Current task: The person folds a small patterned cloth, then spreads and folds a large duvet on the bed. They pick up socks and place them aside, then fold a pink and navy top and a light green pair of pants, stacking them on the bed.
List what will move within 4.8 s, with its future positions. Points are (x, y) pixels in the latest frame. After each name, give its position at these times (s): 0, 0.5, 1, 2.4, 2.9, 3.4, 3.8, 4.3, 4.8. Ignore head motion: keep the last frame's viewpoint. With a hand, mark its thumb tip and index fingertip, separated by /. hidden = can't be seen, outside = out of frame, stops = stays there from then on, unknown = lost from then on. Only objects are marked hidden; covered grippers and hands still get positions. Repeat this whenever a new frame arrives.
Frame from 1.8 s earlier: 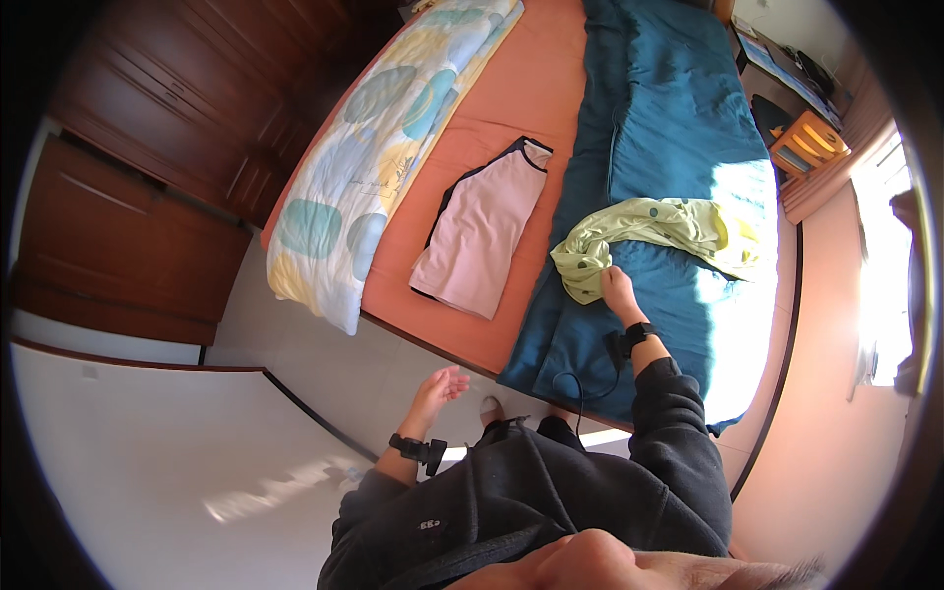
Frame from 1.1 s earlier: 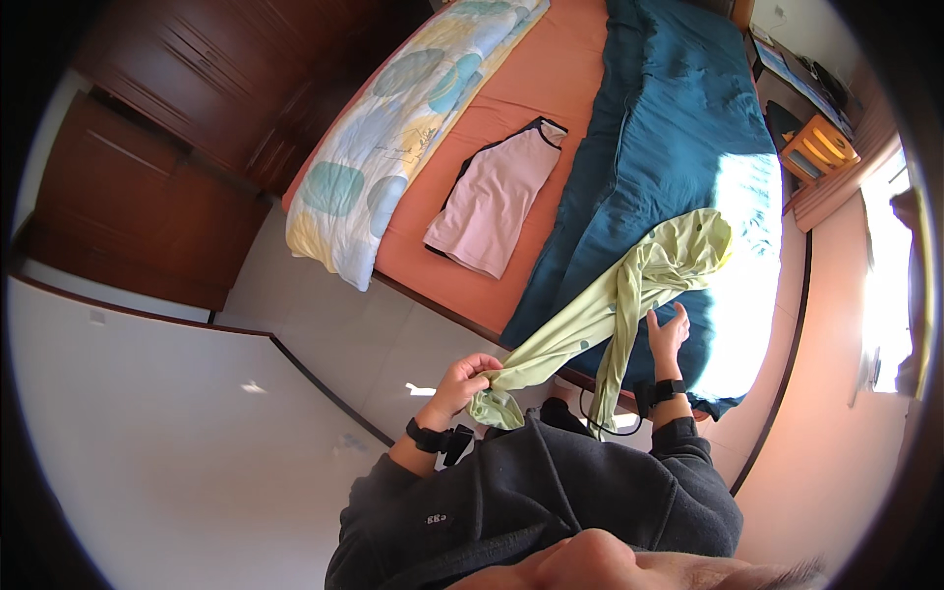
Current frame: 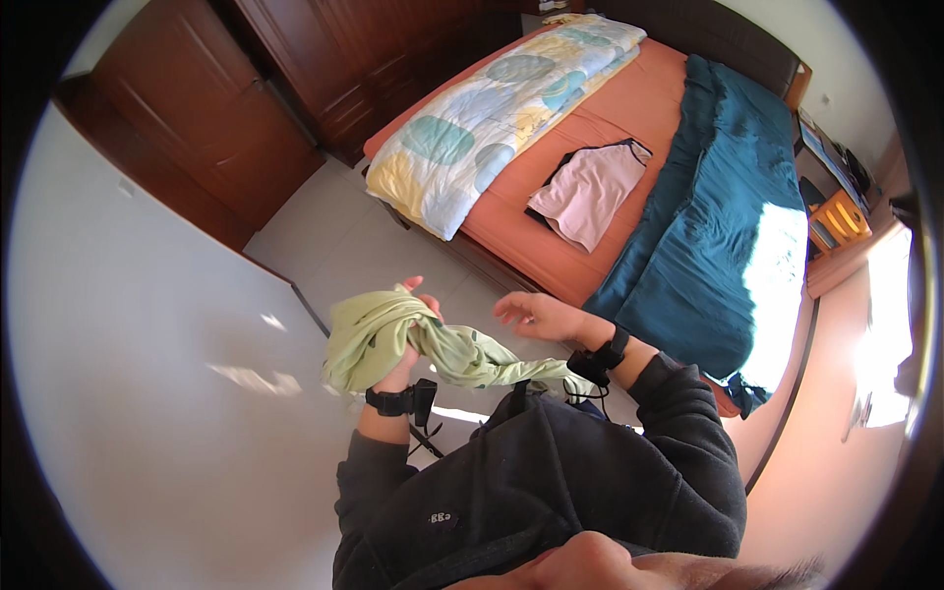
light green dotted pants: (413, 332) (429, 328) (411, 309) hidden hidden hidden (386, 284) (399, 259) (414, 266)
left hand: (404, 309)/(422, 281) (413, 300)/(427, 264) (337, 289)/(313, 258) unknown
right hand: (519, 330)/(496, 311) (437, 302)/(406, 269) (440, 196)/(411, 187) (587, 343)/(581, 336) (541, 383)/(540, 385) (596, 346)/(602, 335) (519, 242)/(499, 194) (503, 136)/(488, 132) (511, 92)/(503, 85)

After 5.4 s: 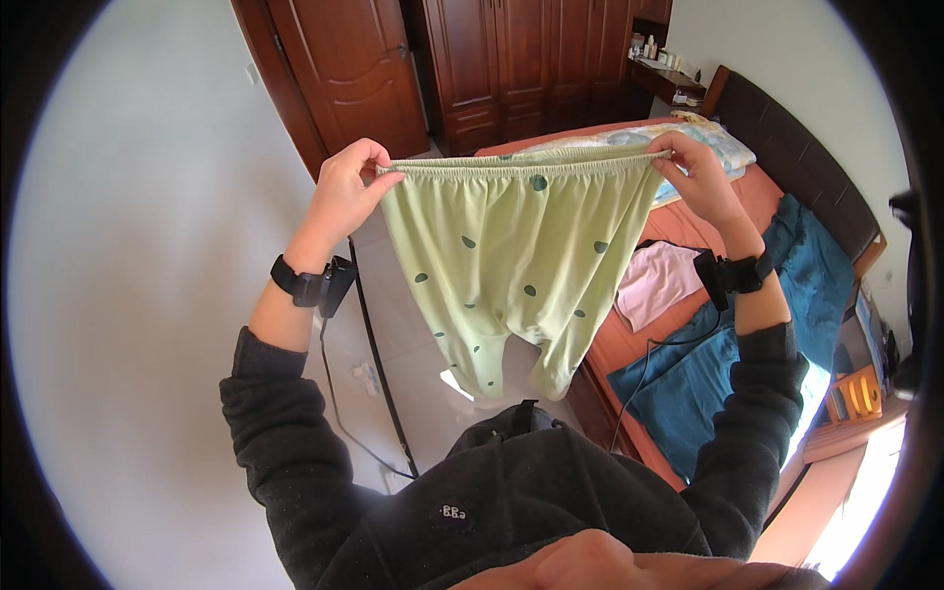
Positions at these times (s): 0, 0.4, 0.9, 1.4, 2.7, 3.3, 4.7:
light green dotted pants: (512, 258) (522, 341) (522, 289) (527, 266) (570, 267) (473, 370) (621, 324)
left hand: (396, 176)/(388, 160) (486, 188)/(486, 176) (527, 190)/(525, 178) (480, 268)/(472, 247) (457, 333)/(456, 324) (463, 346)/(484, 343) (590, 301)/(600, 291)
right hand: (660, 163)/(655, 151) (645, 176)/(639, 163) (561, 222)/(558, 178) (545, 153)/(536, 163) (680, 135)/(663, 134) (566, 266)/(559, 278) (637, 344)/(635, 344)

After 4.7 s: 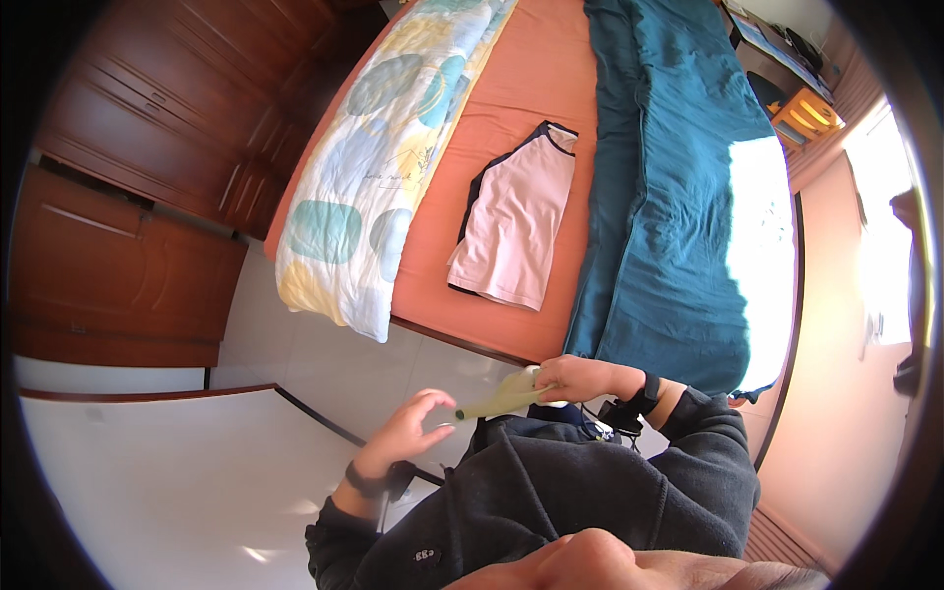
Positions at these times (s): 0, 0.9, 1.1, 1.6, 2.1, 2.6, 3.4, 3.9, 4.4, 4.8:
light green dotted pants: (509, 395) (503, 347) (523, 264) (529, 269) stops
left hand: (454, 429)/(455, 403) (445, 336)/(447, 324) (429, 202)/(425, 184) (404, 407)/(404, 403) (417, 446)/(420, 443) (408, 473)/(412, 470) (410, 495)/(413, 492) (398, 493)/(401, 490) (371, 481)/(373, 478) (308, 449)/(310, 447)
right hand: (544, 400)/(541, 392) (569, 317)/(565, 315) (595, 206)/(595, 202) (531, 280)/(531, 272) (456, 324)/(467, 319) (453, 331)/(460, 332) (436, 338)/(436, 321) (485, 304)/(486, 289) (489, 303)/(491, 304) (359, 278)/(356, 271)

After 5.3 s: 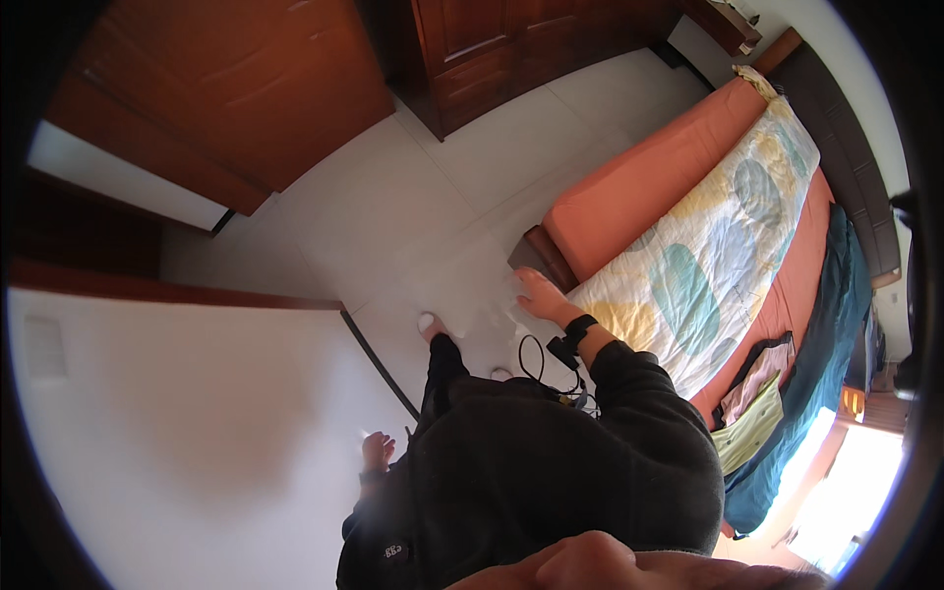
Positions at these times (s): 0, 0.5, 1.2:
left hand: (385, 433)/(384, 429) (309, 296)/(310, 294) (341, 223)/(341, 228)
right hand: (520, 297)/(517, 274) (485, 255)/(476, 236) (521, 211)/(536, 194)

